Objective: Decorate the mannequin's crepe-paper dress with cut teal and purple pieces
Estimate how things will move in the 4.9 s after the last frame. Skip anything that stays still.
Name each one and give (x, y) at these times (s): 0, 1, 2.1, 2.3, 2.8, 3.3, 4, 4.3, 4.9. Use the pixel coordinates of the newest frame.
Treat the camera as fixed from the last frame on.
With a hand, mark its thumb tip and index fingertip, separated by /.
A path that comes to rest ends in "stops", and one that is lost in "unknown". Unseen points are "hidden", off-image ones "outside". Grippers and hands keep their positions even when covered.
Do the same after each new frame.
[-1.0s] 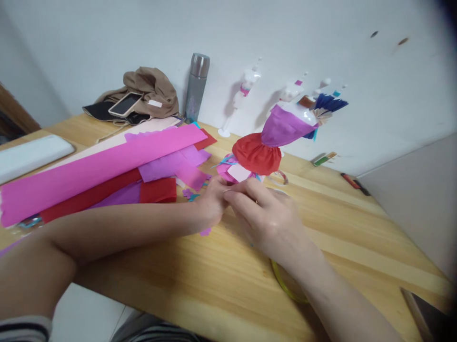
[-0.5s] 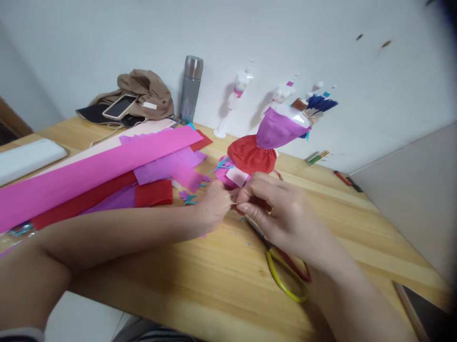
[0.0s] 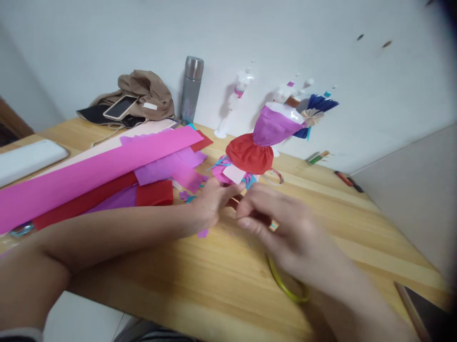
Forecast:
teal paper cutout: (249, 180) (251, 184) (244, 204) (242, 212) (253, 237) stops
left hand: (250, 187)/(241, 186) (255, 186)/(246, 185) (254, 201)/(252, 191) (253, 197)/(251, 192) (252, 191)/(250, 182) (253, 192)/(252, 185) (253, 192)/(252, 183) (252, 190)/(251, 185) (249, 175)/(237, 179)
right hand: (242, 207)/(246, 224) (253, 195)/(266, 200) (266, 211)/(280, 222) (270, 224)/(283, 231) (248, 190)/(257, 196) (256, 185)/(253, 192) (253, 187)/(246, 193) (250, 211)/(240, 186) (259, 223)/(234, 177)

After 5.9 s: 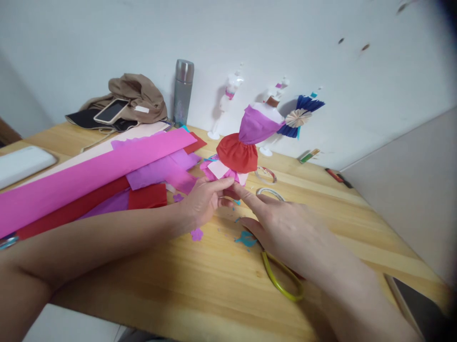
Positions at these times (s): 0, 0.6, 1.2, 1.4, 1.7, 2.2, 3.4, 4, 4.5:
teal paper cutout: (246, 238) (246, 238) (246, 238) (246, 238) (246, 238) hidden (253, 222) (250, 218) (246, 216)
left hand: (239, 176)/(235, 181) (236, 177)/(232, 184) (233, 174)/(231, 180) (234, 181)/(235, 188) (233, 183)/(226, 190) (230, 180)/(225, 188) (242, 194)/(243, 212) (250, 211)/(238, 211) (252, 214)/(241, 212)

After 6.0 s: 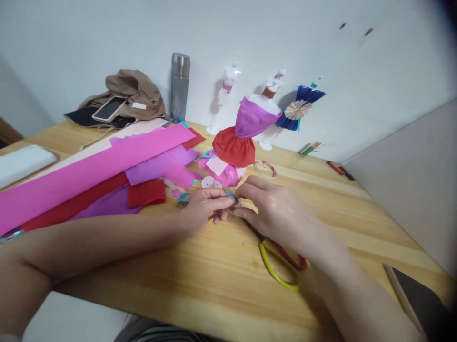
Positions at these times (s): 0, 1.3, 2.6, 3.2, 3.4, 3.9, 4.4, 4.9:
teal paper cutout: (231, 196) (236, 172) (231, 173) (243, 169) (234, 172) (230, 172) stops
left hand: (241, 199)/(227, 210) (223, 189)/(223, 185) (233, 187)/(229, 191) (227, 163)/(225, 175) (227, 163)/(226, 175) (228, 166)/(226, 178) (226, 164)/(226, 178) (223, 164)/(227, 176)
right hand: (236, 205)/(235, 203) (234, 171)/(243, 179) (231, 174)/(238, 185) (240, 169)/(249, 181) (236, 173)/(242, 184) (230, 173)/(238, 185) (228, 171)/(239, 185) (229, 169)/(237, 182)

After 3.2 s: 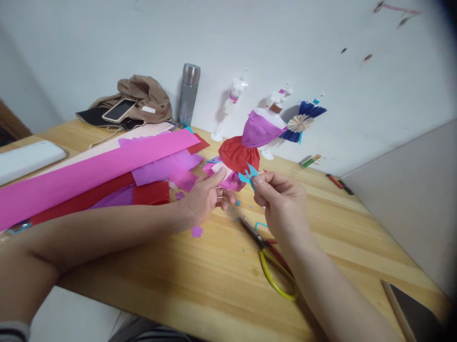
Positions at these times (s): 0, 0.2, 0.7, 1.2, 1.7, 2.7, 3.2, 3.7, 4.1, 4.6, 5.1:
teal paper cutout: (248, 176) (240, 178) (235, 178) stops
left hand: (234, 169)/(230, 181) (233, 169)/(230, 181) (234, 172)/(231, 184) (232, 170)/(230, 183) (229, 170)/(232, 182) (246, 187)/(239, 187) (243, 184)/(236, 185) (243, 183)/(235, 185) (242, 181)/(235, 186) (242, 185)/(235, 188) (244, 194)/(238, 191)
right hand: (246, 176)/(254, 188) (242, 179)/(247, 191) (236, 179)/(242, 191) (234, 177)/(243, 191) (234, 175)/(241, 188) (236, 179)/(249, 192) (242, 181)/(244, 181) (250, 175)/(249, 178) (251, 180)/(249, 197) (237, 187)/(244, 200) (243, 181)/(256, 199)

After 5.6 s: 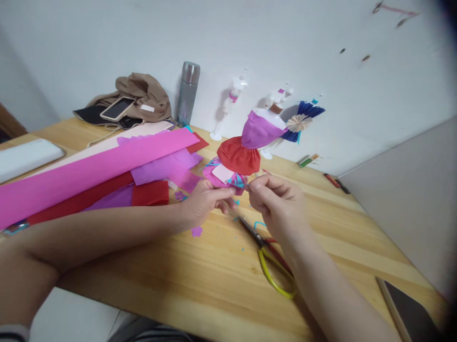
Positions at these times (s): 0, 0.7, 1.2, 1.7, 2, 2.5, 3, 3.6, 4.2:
left hand: (242, 193)/(239, 188) (242, 188)/(239, 191) (242, 189)/(238, 191) (243, 189)/(237, 190) (242, 190)/(238, 192) (240, 192)/(237, 193) (240, 179)/(233, 190) stops
right hand: (244, 181)/(256, 198) (239, 190)/(244, 197) (236, 187)/(237, 183) (233, 186)/(239, 185) (234, 184)/(239, 185) (241, 187)/(243, 193) (246, 186)/(249, 176) (246, 183)/(236, 164) (246, 182)/(237, 163)

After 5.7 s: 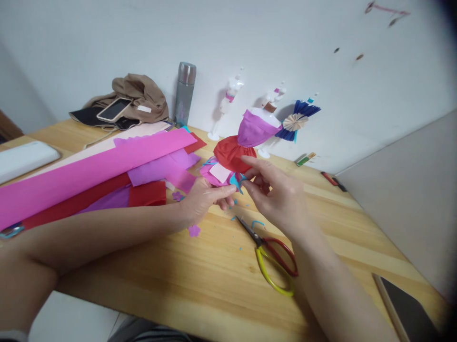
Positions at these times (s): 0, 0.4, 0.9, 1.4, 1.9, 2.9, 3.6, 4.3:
left hand: (242, 186)/(236, 187) (240, 188)/(235, 188) (233, 192)/(230, 191) (241, 190)/(237, 188) (241, 186)/(237, 184) (239, 189)/(234, 186) (225, 195)/(222, 192) (229, 194)/(229, 196)
right hand: (244, 179)/(233, 162) (247, 183)/(235, 164) (245, 180)/(234, 165) (242, 181)/(231, 167) (241, 179)/(235, 163) (242, 182)/(236, 188) (212, 228)/(208, 238) (216, 237)/(213, 242)

